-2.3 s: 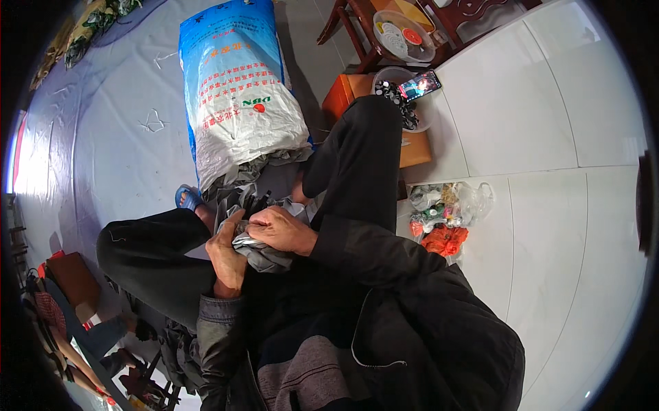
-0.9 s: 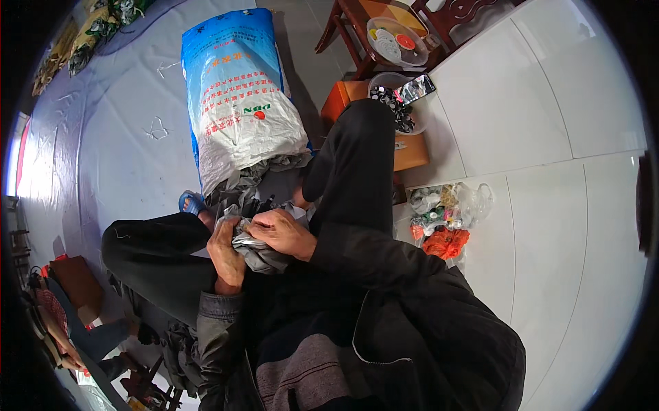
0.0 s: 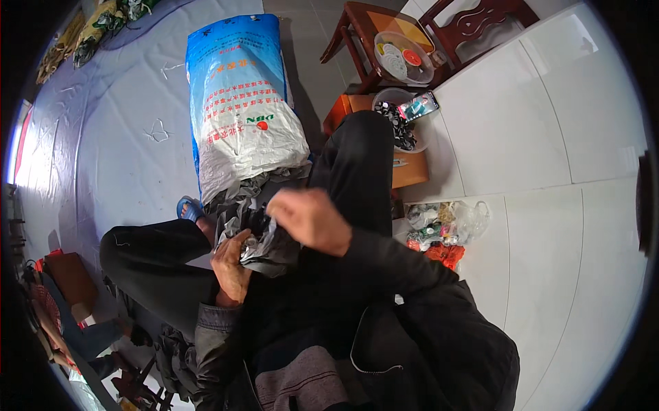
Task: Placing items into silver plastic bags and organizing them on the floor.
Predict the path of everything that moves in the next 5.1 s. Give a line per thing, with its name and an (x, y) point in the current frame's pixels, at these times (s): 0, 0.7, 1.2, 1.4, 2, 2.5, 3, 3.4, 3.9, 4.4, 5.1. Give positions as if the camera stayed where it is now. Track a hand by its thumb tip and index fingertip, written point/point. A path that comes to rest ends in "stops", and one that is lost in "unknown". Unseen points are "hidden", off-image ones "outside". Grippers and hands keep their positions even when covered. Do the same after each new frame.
gray and silver folding umbrella: (257, 234) (262, 230) (260, 230) (261, 232) (264, 234) (261, 247) (256, 257) (258, 259) (262, 263) (265, 264) (259, 259)
round white fabric washer: hidden hidden hidden (409, 62) (329, 89) (233, 217) (241, 229) (245, 226) (250, 231) (249, 234) hidden
left hand: (254, 251)/(248, 231) (261, 254)/(253, 234) (255, 259)/(254, 234) (255, 259)/(255, 235) (259, 261)/(261, 235) (258, 256)/(257, 234) (252, 252)/(237, 243) (250, 250)/(235, 243) (257, 254)/(241, 244) (257, 254)/(245, 244) (248, 255)/(239, 245)
right hand: (275, 212)/(276, 210) (401, 71)/(401, 64) (408, 67)/(410, 61) (413, 66)/(415, 57) (346, 91)/(344, 83) (242, 210)/(241, 207) (257, 225)/(251, 220) (261, 225)/(254, 217) (259, 233)/(250, 223) (261, 233)/(257, 232) (251, 243)/(249, 240)

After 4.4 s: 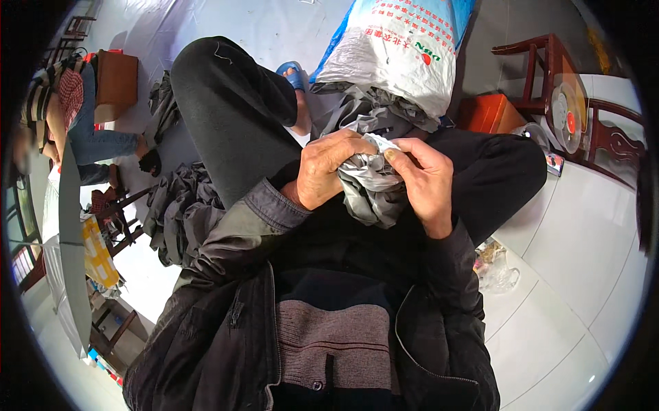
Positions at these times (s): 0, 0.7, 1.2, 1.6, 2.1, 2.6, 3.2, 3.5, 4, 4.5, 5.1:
gray and silver folding umbrella: (371, 183) (365, 173) (368, 172) (365, 168) (368, 168) (370, 163) (352, 180) (352, 178) (352, 173) (374, 132) (381, 134)
left hand: (370, 168)/(371, 149) (353, 159)/(355, 144) (359, 159)/(362, 141) (353, 160)/(351, 142) (355, 165)/(362, 143) (344, 181)/(368, 165) (366, 226)/(397, 222) (364, 224)/(397, 222) (374, 241)/(405, 235) (340, 183)/(357, 171) (355, 202)/(358, 195)
right hand: (391, 151)/(386, 148) (376, 153)/(374, 148) (374, 150)/(374, 146) (373, 149)/(377, 146) (370, 149)/(375, 145) (384, 106)/(376, 108) (363, 104)/(367, 110) (359, 101)/(365, 112) (361, 88)/(364, 90) (426, 73)/(418, 69) (439, 89)/(430, 85)

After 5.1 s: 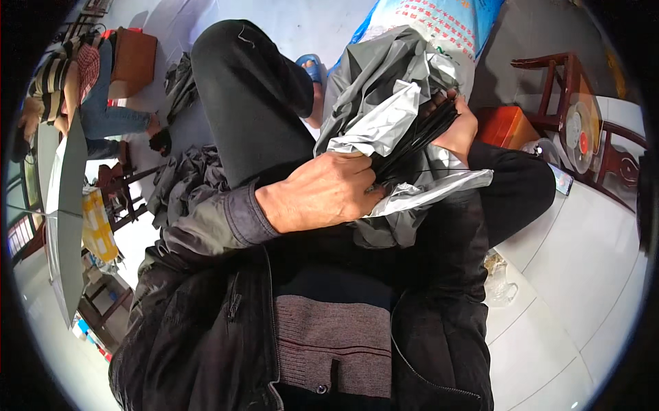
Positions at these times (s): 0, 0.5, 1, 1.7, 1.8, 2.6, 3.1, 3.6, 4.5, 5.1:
gray and silver folding umbrella: (396, 134) (397, 134) (370, 136) (373, 136) (368, 135) (373, 132) (366, 128) (370, 129) (380, 130) (380, 123)
left hand: (363, 198)/(367, 191) (358, 198)/(367, 188) (342, 184)/(348, 180) (326, 174)/(343, 170) (323, 173)/(343, 168) (335, 176)/(359, 161) (347, 178)/(363, 159) (348, 179)/(365, 160) (382, 118)/(373, 115) (376, 105)/(357, 114)
right hand: (458, 96)/(449, 91) (458, 97)/(443, 94) (441, 93)/(430, 94) (418, 86)/(412, 89) (417, 85)/(408, 89) (410, 81)/(402, 87) (401, 77)/(397, 79) (401, 78)/(402, 82) (388, 95)/(385, 86) (397, 93)/(392, 85)

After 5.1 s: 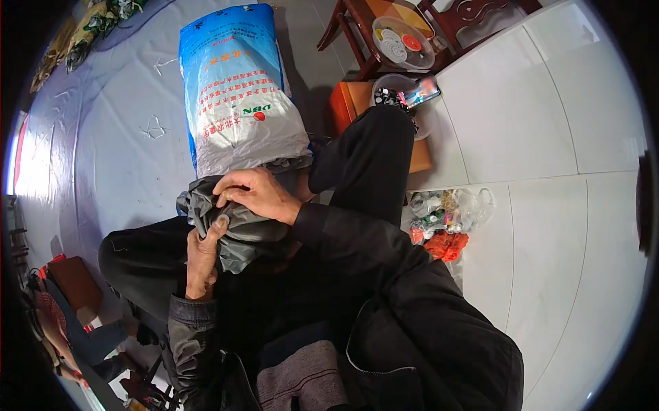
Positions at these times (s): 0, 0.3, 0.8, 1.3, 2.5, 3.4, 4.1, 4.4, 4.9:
gray and silver folding umbrella: (235, 222) (233, 222) (226, 218) (216, 209) (197, 201) (200, 198) stops
left hand: (220, 216)/(221, 228) (215, 213)/(221, 224) (208, 213)/(216, 221) (200, 210)/(212, 205) (213, 214)/(210, 217) (228, 221)/(223, 224) stops
right hand: (224, 193)/(217, 192) (217, 200)/(210, 196) (218, 214)/(206, 207) (218, 219)/(210, 203) (242, 212)/(243, 206) (246, 226)/(254, 214) (244, 218)/(251, 222) (246, 228)/(255, 216) (245, 221)/(247, 219)

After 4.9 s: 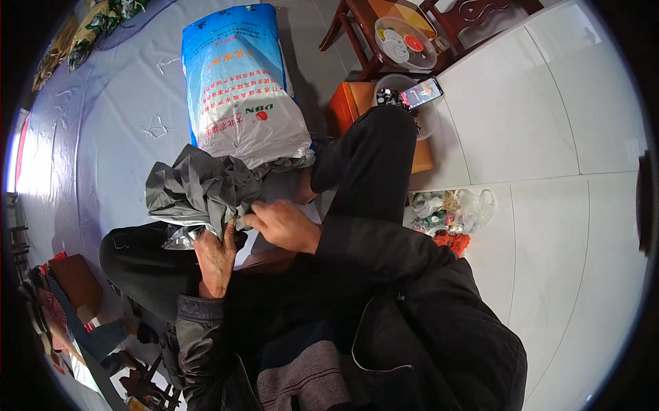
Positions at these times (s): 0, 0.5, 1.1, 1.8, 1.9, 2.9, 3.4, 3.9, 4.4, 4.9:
gray and silver folding umbrella: (202, 195) (200, 197) (202, 197) (203, 196) (204, 196) (203, 198) (203, 199) (205, 200) (206, 198) (212, 204)
left hand: (232, 221)/(225, 224) (231, 220)/(223, 228) (232, 218)/(223, 228) (233, 219)/(225, 227) (232, 221)/(225, 228) (233, 220)/(224, 226) (232, 219)/(225, 217) (234, 217)/(224, 219) (234, 217)/(223, 229) (215, 207)/(224, 220)
right hand: (247, 220)/(249, 218) (245, 220)/(255, 235) (246, 221)/(257, 229) (247, 221)/(254, 222) (248, 218)/(252, 224) (245, 224)/(262, 223) (247, 220)/(254, 221) (246, 223)/(254, 221) (248, 218)/(260, 232) (232, 222)/(234, 195)

